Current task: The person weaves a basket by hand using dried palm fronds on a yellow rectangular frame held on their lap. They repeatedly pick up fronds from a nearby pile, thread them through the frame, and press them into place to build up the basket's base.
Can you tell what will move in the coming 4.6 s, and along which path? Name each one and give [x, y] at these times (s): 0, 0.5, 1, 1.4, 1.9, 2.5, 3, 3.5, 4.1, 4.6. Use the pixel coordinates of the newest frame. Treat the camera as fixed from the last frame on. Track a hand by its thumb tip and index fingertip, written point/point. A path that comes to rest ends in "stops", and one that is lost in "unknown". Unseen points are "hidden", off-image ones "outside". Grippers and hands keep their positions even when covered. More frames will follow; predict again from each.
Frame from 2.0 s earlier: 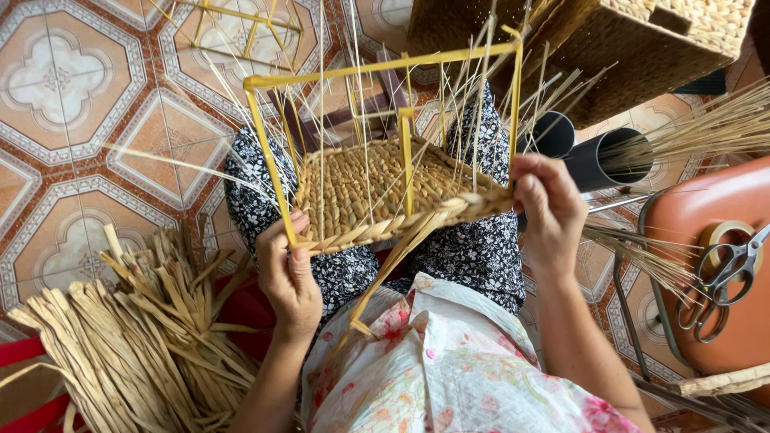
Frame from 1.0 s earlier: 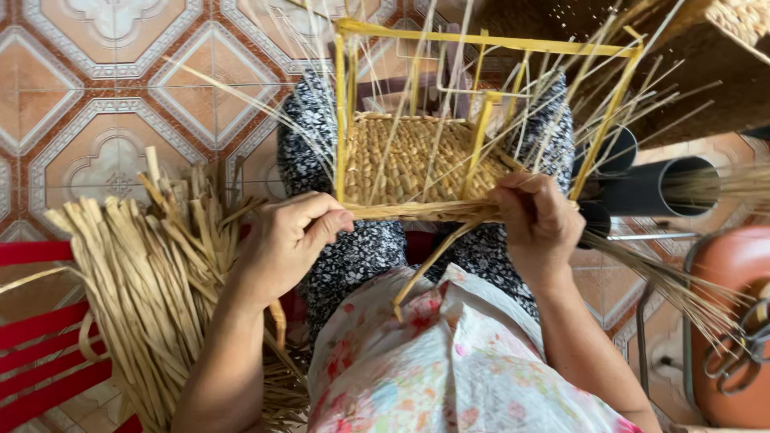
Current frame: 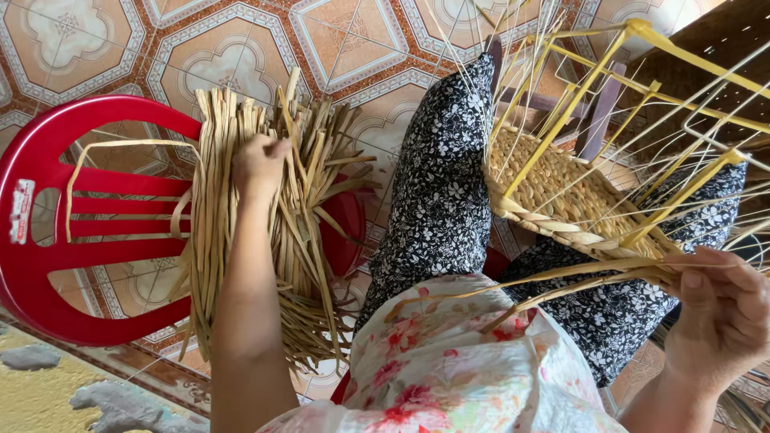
woven basket on yellow frame: [596, 168] [602, 166] [599, 167] [604, 172] [630, 169] [658, 206] [658, 214] [671, 210] stops
long dried palm frond: [168, 143] [168, 143] [182, 132] [155, 158] [188, 133] [514, 299] [547, 256] [552, 266] [542, 278] [538, 262]
left hand: [287, 145]/[279, 153] [215, 157]/[209, 155] [220, 153]/[213, 153] [176, 146]/[169, 138] [200, 119]/[189, 117] [532, 316]/[553, 297] [527, 274]/[514, 269] [664, 310]/[689, 288] [679, 308]/[686, 294] [657, 289]/[655, 285]
right hand: [697, 270]/[701, 264] [701, 272]/[704, 263] [700, 270]/[697, 259] [701, 270]/[699, 262] [713, 278]/[717, 270] [721, 320]/[739, 312] [674, 295]/[715, 272] [682, 300]/[698, 308] [656, 329]/[678, 337] [669, 324]/[688, 330]

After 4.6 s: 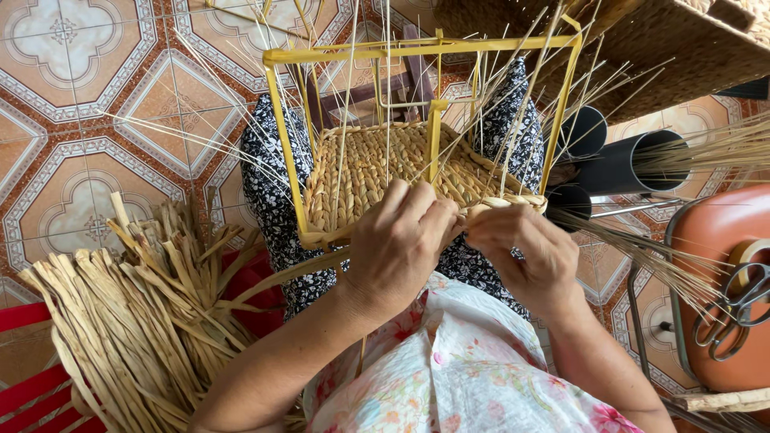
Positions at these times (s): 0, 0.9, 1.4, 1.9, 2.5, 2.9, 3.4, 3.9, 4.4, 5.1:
long dried palm frond: [319, 263] [345, 311] [339, 337] [364, 318] [370, 302] [365, 319] [367, 329] [368, 328] [372, 233] [436, 106]
left hand: [449, 211]/[443, 210] [304, 211]/[289, 195] [412, 199]/[397, 195] [398, 185]/[380, 144] [365, 163]/[390, 133] [416, 195]/[410, 140] [397, 204]/[401, 186] [370, 310]/[331, 270] [351, 235]/[359, 227] [409, 194]/[406, 195]
right hand: [472, 233]/[479, 231] [428, 210]/[430, 200] [439, 201]/[445, 192] [443, 190]/[455, 182] [441, 190]/[446, 180] [437, 195]/[439, 186] [452, 198]/[450, 167] [445, 206]/[448, 162] [415, 233]/[406, 206] [435, 196]/[434, 192]

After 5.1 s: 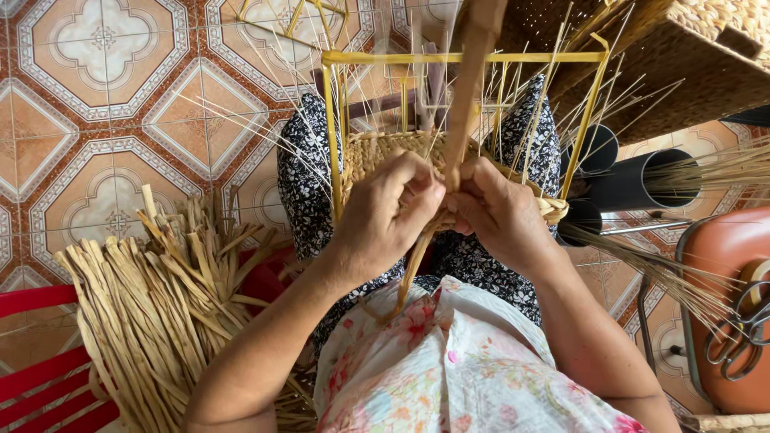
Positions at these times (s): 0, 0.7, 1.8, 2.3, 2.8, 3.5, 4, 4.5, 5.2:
long dried palm frond: [463, 108] [303, 224] [359, 299] [360, 314] [334, 346] [295, 277] [243, 187] [257, 185] [368, 251]
left hand: [434, 187]/[430, 189] [370, 238]/[367, 230] [359, 192]/[390, 168] [423, 205]/[429, 180] [404, 225]/[386, 178] [379, 250]/[400, 202] [306, 200]/[281, 180] [378, 215]/[384, 199] [362, 221]/[346, 193]
right hand: [455, 194]/[455, 190] [439, 205]/[439, 199] [428, 209]/[428, 202] [443, 195]/[439, 199] [418, 208]/[419, 199] [447, 184]/[447, 172] [410, 218]/[409, 204] [418, 211]/[420, 199] [402, 214]/[395, 200]

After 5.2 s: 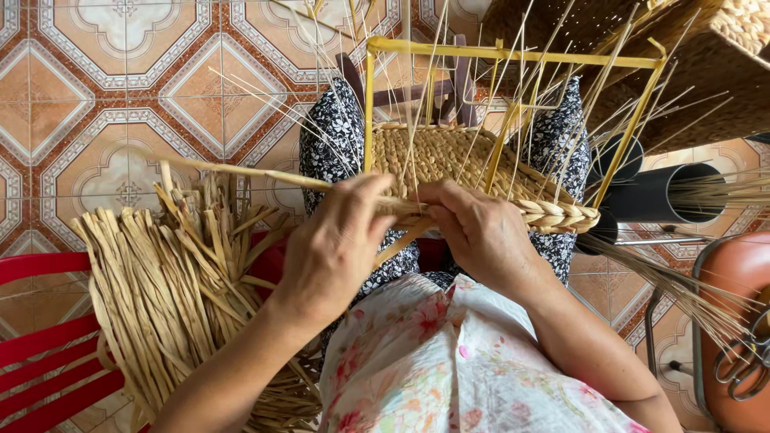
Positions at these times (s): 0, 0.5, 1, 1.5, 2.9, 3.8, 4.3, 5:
woven basket on yellow frame: [487, 150] [486, 147] [484, 146] [492, 146] [431, 129] [486, 143] stops
long dried palm frond: [391, 247] [282, 207] [289, 214] [237, 251] [287, 247] [246, 252] [262, 237] [231, 253]
long dried palm frond: hidden hidden hidden hidden [105, 297] [225, 293] [220, 250] [224, 241]
left hand: [392, 215]/[379, 185] [389, 233]/[407, 197] [276, 135]/[312, 176] [417, 197]/[409, 211] [120, 243]/[117, 246] [396, 219]/[394, 209] [404, 210]/[398, 195] [369, 220]/[373, 209]
right hand: [430, 212]/[425, 196] [451, 189]/[449, 177] [407, 202]/[411, 191] [419, 185]/[419, 182] [491, 196]/[482, 180] [422, 205]/[428, 196] [426, 240]/[428, 230] [422, 172]/[423, 170]

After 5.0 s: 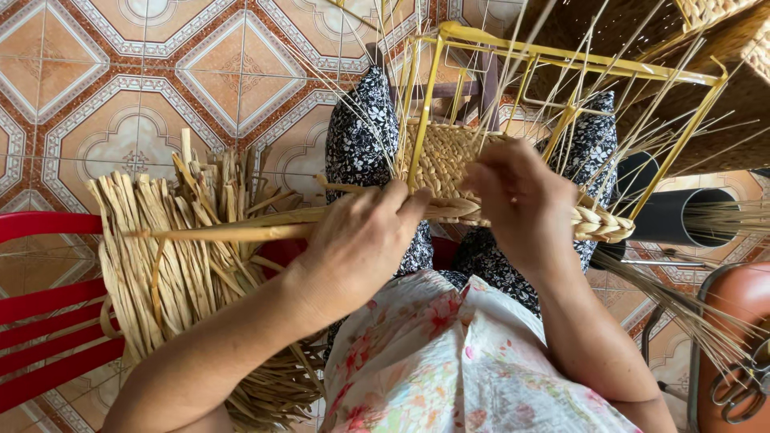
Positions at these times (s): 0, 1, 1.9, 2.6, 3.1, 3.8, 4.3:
woven basket on yellow frame: [535, 150] [536, 157] [536, 150] [539, 156] [516, 108] [436, 135] [429, 123]
long dried palm frond: [265, 232] [438, 94] [337, 188] [405, 191] [553, 225] [500, 225] [499, 221]
long dried palm frond: [259, 220] [326, 237] [361, 238] [416, 225] [467, 213] [438, 222] [474, 189]
left hand: [403, 213]/[408, 203] [405, 176]/[426, 157] [376, 211]/[391, 245] [404, 194]/[406, 193] [317, 90]/[315, 87] [314, 170]/[302, 147] [463, 203]/[482, 199]
right hand: [467, 170]/[468, 168] [424, 179]/[433, 171] [425, 190]/[416, 157] [404, 204]/[423, 168] [696, 178]/[717, 135] [570, 169]/[574, 142] [553, 162]/[549, 151]

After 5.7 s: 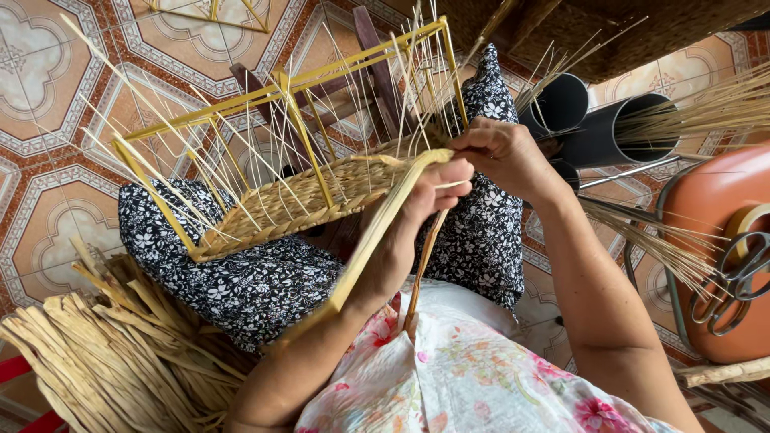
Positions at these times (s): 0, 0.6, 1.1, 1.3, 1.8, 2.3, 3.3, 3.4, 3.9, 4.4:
long dried palm frond: [430, 241] [428, 235] [443, 166] [413, 185] [445, 140] [367, 195] [399, 193] [398, 195] [420, 133] [431, 132]
long dried palm frond: [367, 247] [320, 260] [301, 281] [346, 253] [379, 233] [410, 215] [392, 172] [387, 158] [335, 221] [333, 226]
left hand: [419, 184]/[452, 159] [429, 165]/[425, 164] [428, 184]/[433, 173] [409, 174]/[420, 178] [451, 158]/[440, 152] [394, 188]/[392, 187] [402, 174]/[385, 165] [394, 175]/[373, 165] [419, 181]/[412, 173] [435, 167]/[430, 157]
right hand: [460, 156]/[450, 146] [458, 146]/[460, 143] [479, 127]/[478, 119] [443, 175]/[434, 155] [449, 153]/[444, 150] [442, 168]/[435, 159] [428, 174]/[426, 160] [428, 170]/[429, 158] [435, 162]/[437, 149] [442, 160]/[444, 152]

